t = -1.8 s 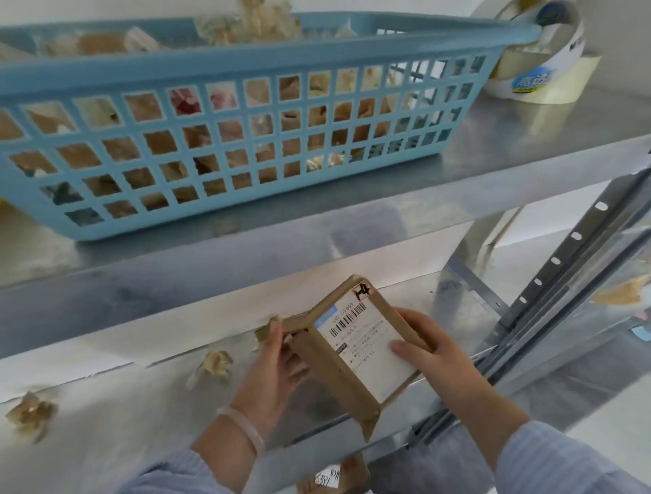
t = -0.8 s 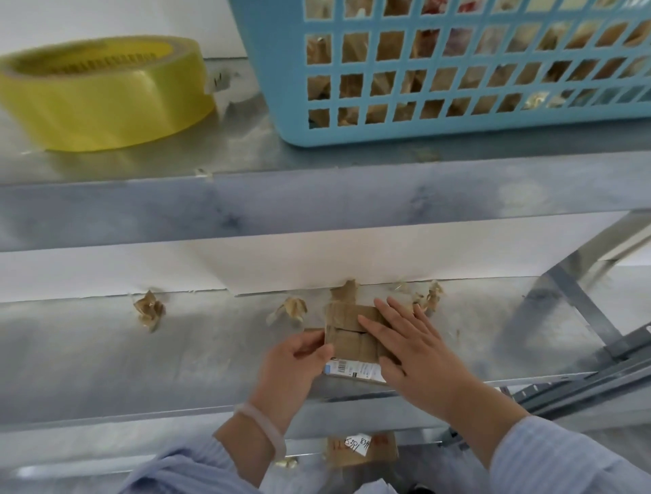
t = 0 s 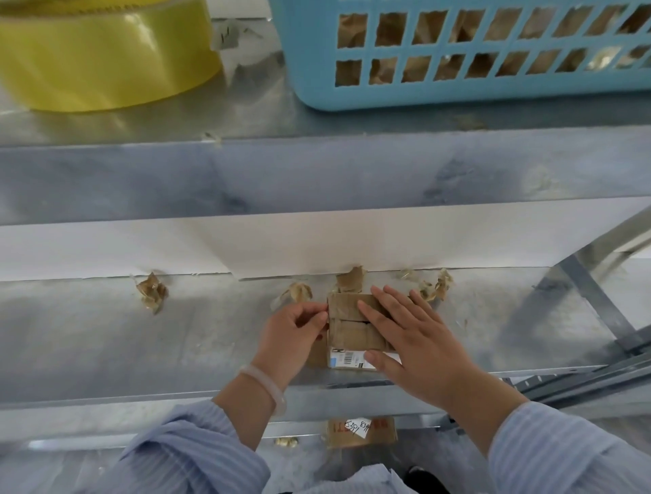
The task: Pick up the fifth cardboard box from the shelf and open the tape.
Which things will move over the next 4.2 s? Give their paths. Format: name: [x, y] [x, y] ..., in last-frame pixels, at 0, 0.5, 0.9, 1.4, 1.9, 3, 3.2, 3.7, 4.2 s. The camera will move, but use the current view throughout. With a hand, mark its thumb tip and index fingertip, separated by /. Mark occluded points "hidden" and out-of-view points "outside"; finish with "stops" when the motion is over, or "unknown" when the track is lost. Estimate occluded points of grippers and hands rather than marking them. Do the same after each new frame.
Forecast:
left hand: [321, 315]/[331, 310] [330, 291]/[337, 303] [334, 298]/[333, 303] [314, 301]/[317, 310] [318, 307]/[317, 314] [317, 341]/[319, 350] [318, 344]/[322, 351] [318, 334]/[319, 339] [321, 342]/[320, 351]
right hand: [366, 344]/[364, 302] [369, 339]/[358, 306] [366, 346]/[351, 302] [363, 342]/[353, 300] [364, 342]/[353, 301] [354, 329]/[357, 297] [354, 329]/[356, 296] [351, 327]/[356, 295] [353, 324]/[359, 299]

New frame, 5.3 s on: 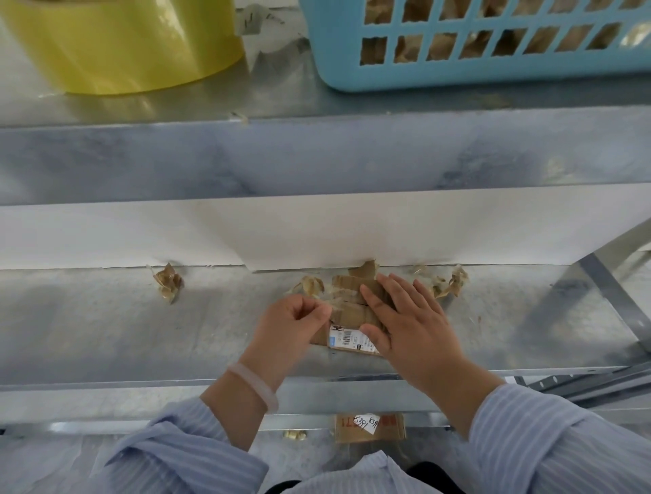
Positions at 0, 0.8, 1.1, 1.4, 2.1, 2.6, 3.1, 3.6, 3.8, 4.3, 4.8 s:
small cardboard box with white shipping label: [365, 316] [365, 315] [364, 315] [366, 315] [366, 318] [366, 321] [367, 324] [366, 327] [367, 326] [367, 325] [372, 327]
strip of clear packing tape: [335, 298] [340, 298] [341, 297] [335, 299] [340, 305] [339, 304] [344, 308] [338, 315] [339, 313] [358, 313] [374, 312]
left hand: [329, 306]/[327, 323] [335, 296]/[335, 296] [325, 317]/[340, 295] [313, 301]/[319, 284] [336, 315]/[335, 307] [331, 310]/[334, 305] [339, 314]/[341, 309] [329, 310]/[330, 319] [329, 308]/[330, 316] [356, 309]/[353, 294] [362, 320]/[369, 299]
right hand: [365, 318]/[370, 295] [366, 322]/[369, 297] [366, 319]/[369, 296] [366, 321]/[369, 295] [369, 327]/[367, 296] [371, 330]/[365, 297] [378, 332]/[370, 296] [372, 335]/[363, 299] [371, 335]/[362, 296] [367, 332]/[361, 292] [382, 312]/[378, 311]

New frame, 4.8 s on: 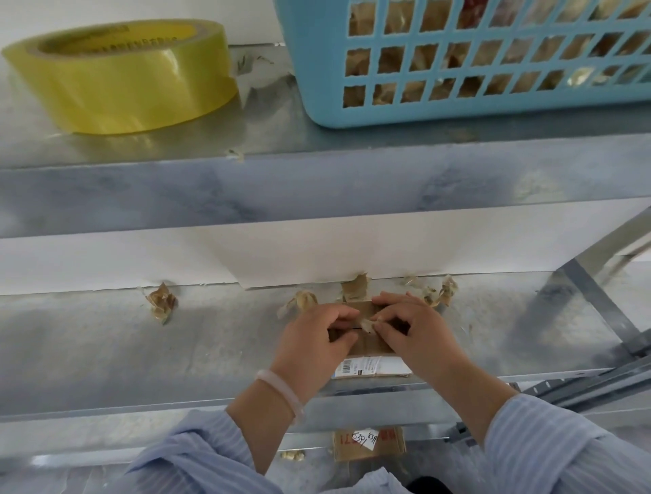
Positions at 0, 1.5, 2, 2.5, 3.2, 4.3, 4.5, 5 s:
small cardboard box with white shipping label: [366, 340] [385, 340] [392, 339] [391, 351] [387, 350] [387, 347] [387, 346] [390, 336]
strip of clear packing tape: [367, 325] [406, 323] [403, 311] [402, 326] [401, 330] [405, 328] [408, 330] [411, 313]
left hand: [356, 334]/[362, 312] [373, 329]/[374, 308] [379, 325]/[371, 303] [373, 335]/[381, 314] [368, 336]/[382, 319] [369, 335]/[384, 317] [371, 333]/[385, 315] [373, 323]/[381, 302]
right hand: [375, 324]/[371, 324] [422, 326]/[416, 319] [424, 351]/[424, 346] [431, 332]/[418, 320] [421, 326]/[417, 326] [426, 309]/[420, 311] [426, 321]/[423, 325] [442, 352]/[436, 321]

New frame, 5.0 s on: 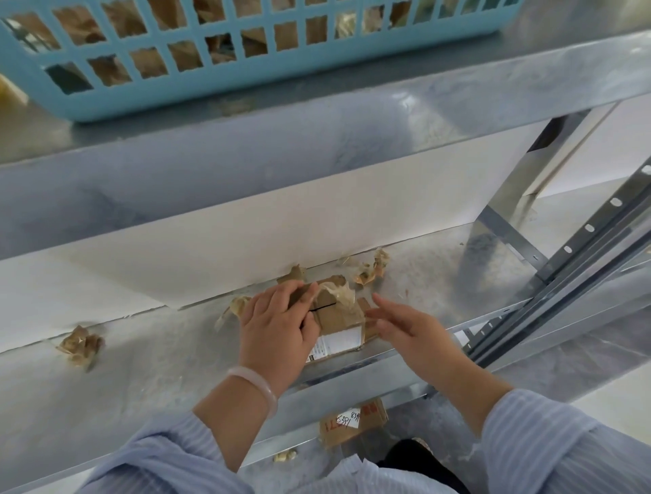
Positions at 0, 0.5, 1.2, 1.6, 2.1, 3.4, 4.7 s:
strip of clear packing tape: [341, 294] [342, 289] [344, 286] [344, 284] [347, 282] [343, 280] [345, 291]
left hand: [304, 313]/[311, 290] [310, 312]/[310, 290] [320, 311]/[311, 290] [318, 310]/[309, 291] [334, 312]/[313, 282] [333, 311]/[310, 288] [330, 322]/[313, 294]
right hand: [376, 324]/[366, 296] [367, 314]/[367, 317] [372, 307]/[370, 316] [373, 305]/[372, 310] [371, 299]/[369, 304] [363, 313]/[361, 320] [355, 286]/[358, 287]

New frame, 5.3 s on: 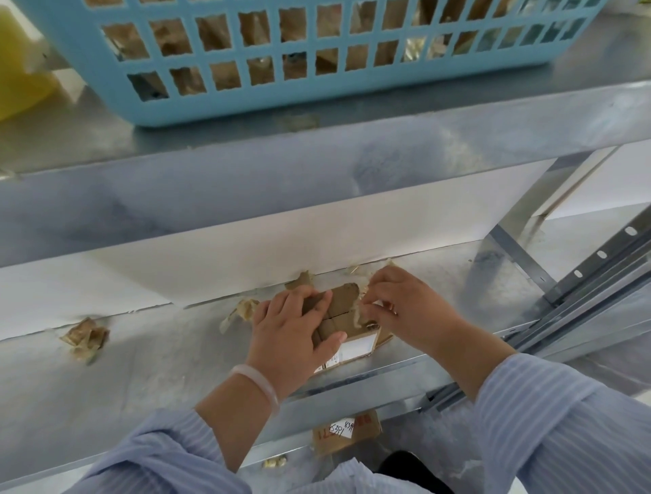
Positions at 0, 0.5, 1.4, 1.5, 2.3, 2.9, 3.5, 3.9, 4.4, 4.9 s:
strip of clear packing tape: [361, 305] [365, 305] [372, 315] [369, 315] [370, 309] [366, 308] [369, 317] stops
right hand: [361, 306]/[360, 307] [358, 315]/[364, 296] [374, 312]/[365, 301] [374, 303]/[363, 302] [373, 308]/[370, 306] [360, 306]/[364, 303] [374, 314]/[365, 308] [368, 319]/[366, 316] [368, 309]/[367, 307] [373, 320]/[378, 318]

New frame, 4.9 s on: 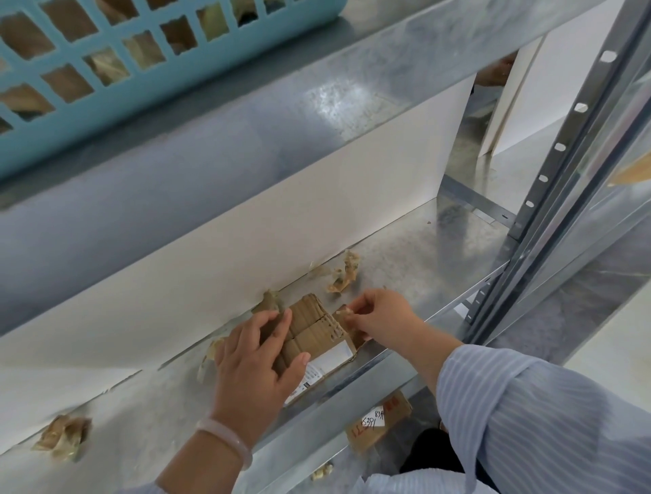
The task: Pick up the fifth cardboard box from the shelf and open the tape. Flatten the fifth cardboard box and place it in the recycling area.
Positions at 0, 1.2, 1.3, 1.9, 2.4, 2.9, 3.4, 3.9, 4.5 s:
small cardboard box with white shipping label: [307, 343] [284, 364] [284, 366] [277, 364] [280, 362] [278, 380] [307, 388] [317, 392] [310, 385]
left hand: [302, 348]/[286, 314] [237, 367]/[225, 370] [237, 375]/[232, 383] [222, 364]/[228, 347] [283, 367]/[233, 346] [224, 411]/[203, 347] [284, 443]/[293, 396] [310, 408]/[297, 369] [324, 403]/[292, 354]
right hand: [344, 318]/[348, 314] [327, 324]/[320, 326] [330, 324]/[317, 328] [313, 329]/[291, 303] [287, 362]/[304, 314] [341, 347]/[316, 307] [345, 367]/[342, 340] [338, 367]/[340, 322] [316, 394]/[314, 342]

